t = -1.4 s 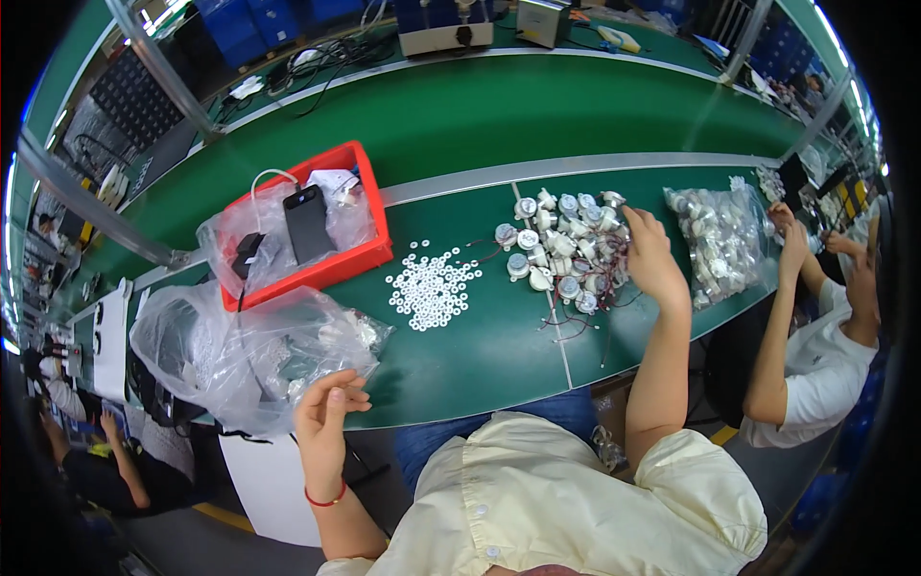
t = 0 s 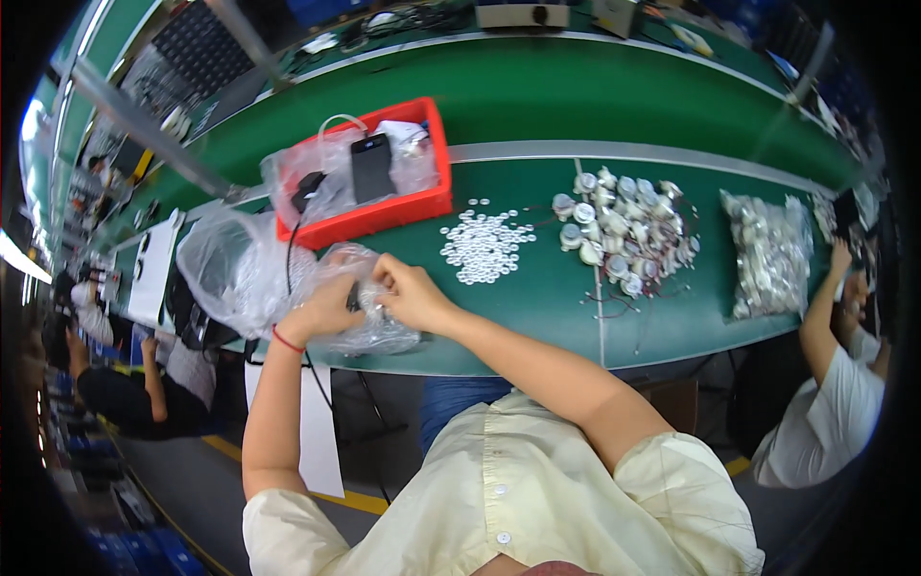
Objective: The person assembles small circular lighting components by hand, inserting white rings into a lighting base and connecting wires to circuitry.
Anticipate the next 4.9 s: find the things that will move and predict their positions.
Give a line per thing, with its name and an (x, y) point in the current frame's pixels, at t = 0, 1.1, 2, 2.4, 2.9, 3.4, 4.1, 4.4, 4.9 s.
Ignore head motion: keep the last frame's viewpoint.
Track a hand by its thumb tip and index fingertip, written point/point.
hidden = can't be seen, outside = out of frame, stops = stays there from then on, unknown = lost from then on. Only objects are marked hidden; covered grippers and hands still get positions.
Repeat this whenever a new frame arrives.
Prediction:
clear plastic bag with a few white components: (360, 302) (369, 285) (354, 281) (369, 305) stops
white round lighting base with wires: hidden hidden (382, 281) (405, 278) hidden hidden hidden hidden hidden
white round lighting base with wires: hidden hidden (365, 304) (340, 269) (447, 353) (359, 382) (498, 366) stops
left hand: (359, 317)/(364, 285) (360, 300)/(359, 271) (372, 314)/(373, 279) (354, 271)/(356, 249) (437, 333)/(443, 346) (369, 415)/(390, 424) (515, 361)/(523, 356) stops
right hand: (376, 300)/(379, 278) (368, 307)/(354, 278) (382, 292)/(370, 273) (393, 286)/(390, 272) (535, 275)/(538, 267) (529, 277)/(536, 278) (540, 273)/(545, 274) (522, 274)/(527, 269) (531, 274)/(542, 274)

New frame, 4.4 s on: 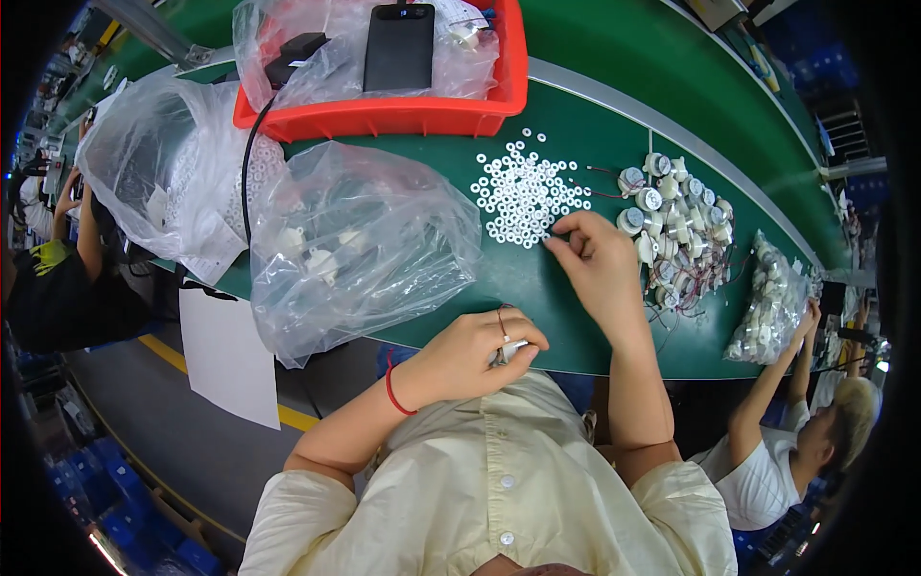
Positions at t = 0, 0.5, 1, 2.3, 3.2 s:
white round lighting base with wires: hidden hidden (578, 313) (570, 319) (636, 262)
white round lighting base with wires: (509, 351) (510, 349) (532, 377) hidden hidden
left hand: (530, 352)/(540, 348) (531, 350)/(542, 346) (552, 379)/(562, 374) (561, 336)/(568, 316) (591, 378)/(601, 363)
right hand: (558, 241)/(565, 236) (571, 246)/(582, 249) (590, 328)/(578, 295) (587, 323)/(553, 298) (661, 268)/(630, 246)

